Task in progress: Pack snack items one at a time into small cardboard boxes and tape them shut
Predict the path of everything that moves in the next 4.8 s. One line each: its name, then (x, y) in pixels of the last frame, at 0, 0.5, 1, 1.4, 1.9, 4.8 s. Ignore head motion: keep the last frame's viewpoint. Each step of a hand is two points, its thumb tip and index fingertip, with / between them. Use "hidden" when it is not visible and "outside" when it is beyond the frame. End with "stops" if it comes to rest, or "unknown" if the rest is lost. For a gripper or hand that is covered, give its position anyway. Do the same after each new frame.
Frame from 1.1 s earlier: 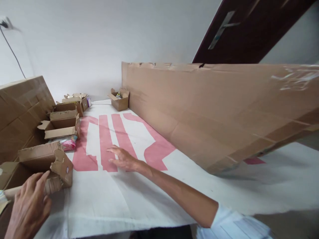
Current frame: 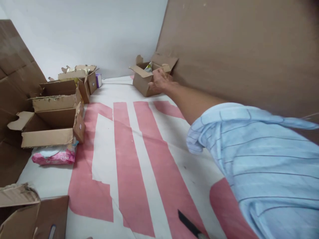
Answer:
open cardboard box with snacks: (151, 78) (152, 85) (179, 136) stops
silver and green snack packet: (149, 68) (149, 74) (170, 134) (170, 134) (170, 134) (94, 212)
right hand: (148, 83)/(153, 77) (149, 89)/(153, 89) unknown

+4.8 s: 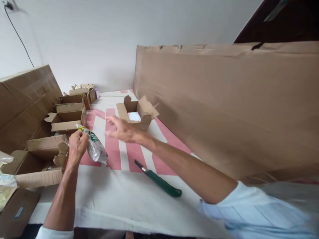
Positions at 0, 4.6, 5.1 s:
open empty cardboard box: (39, 164) (50, 140) (54, 138)
left hand: (84, 136)/(83, 141) (66, 156)/(61, 150) (68, 155)/(61, 151)
right hand: (107, 134)/(106, 120) (114, 121)/(117, 119) unknown

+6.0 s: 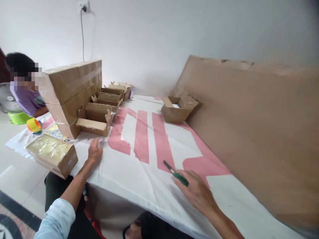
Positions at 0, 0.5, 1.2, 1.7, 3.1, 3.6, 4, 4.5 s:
taped cardboard box of Meal packets: (52, 154) (52, 154) (83, 153) (123, 160) (128, 164) (128, 164) (128, 164) (127, 161)
left hand: (99, 147)/(100, 139) (41, 156)/(35, 149) (67, 148)/(64, 145) (104, 156)/(101, 146) (108, 158)/(104, 152) (109, 157)/(106, 158) (109, 156)/(110, 153) (113, 154)/(113, 152)
right hand: (174, 177)/(173, 173) (183, 188)/(184, 184) (185, 185)/(183, 181) (169, 176)/(167, 169) (146, 178)/(147, 168) (145, 178)/(147, 168) (144, 178)/(146, 168) (142, 175)/(146, 165)

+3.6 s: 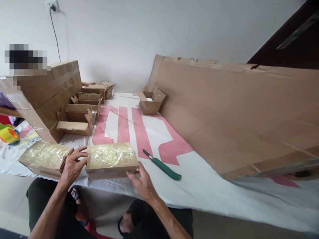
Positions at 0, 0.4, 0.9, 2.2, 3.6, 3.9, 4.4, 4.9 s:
green utility knife: (163, 167) (163, 167) (163, 167) (131, 152) (101, 144) (109, 143) (127, 141) (127, 144)
left hand: (92, 156)/(90, 159) (92, 156)/(94, 153) (95, 154)/(95, 152) (91, 156)/(91, 152) (91, 158)/(91, 151) stops
right hand: (128, 170)/(129, 161) (127, 170)/(129, 161) (125, 168)/(129, 158) (133, 155)/(130, 154) (103, 145)/(106, 148) (107, 144)/(119, 146) (125, 142)/(129, 146) (130, 143)/(133, 147)

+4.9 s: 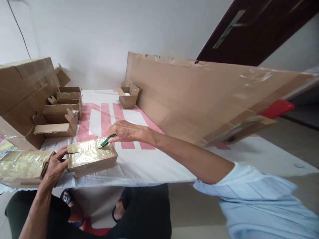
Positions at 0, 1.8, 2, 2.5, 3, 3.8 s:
green utility knife: (108, 140) (141, 153) (144, 157) stops
taped cardboard box of Meal packets: (92, 157) (91, 154) (96, 155) (98, 160) stops
left hand: (76, 157)/(76, 151) (77, 157)/(75, 145) (81, 160)/(78, 145) (84, 175)/(77, 143) (84, 168)/(78, 144) (65, 156)/(68, 143)
right hand: (110, 139)/(114, 142) (137, 159)/(136, 149) (117, 166)/(118, 149) (118, 173)/(116, 150) (108, 155)/(108, 139) (124, 143)/(118, 139)

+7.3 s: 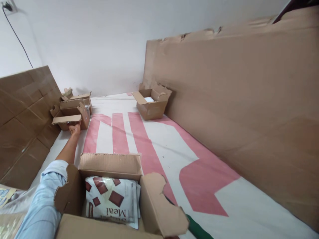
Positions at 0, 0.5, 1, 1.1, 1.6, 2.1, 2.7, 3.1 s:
taped cardboard box of Meal packets: hidden hidden hidden (107, 204) (106, 199) outside (106, 230) (108, 234)
left hand: (79, 121)/(76, 122) (80, 118)/(77, 119) (83, 122)/(81, 124) (81, 126)/(80, 127) (76, 214)/(76, 190) outside/(73, 198) outside/(74, 205) outside/(76, 208)

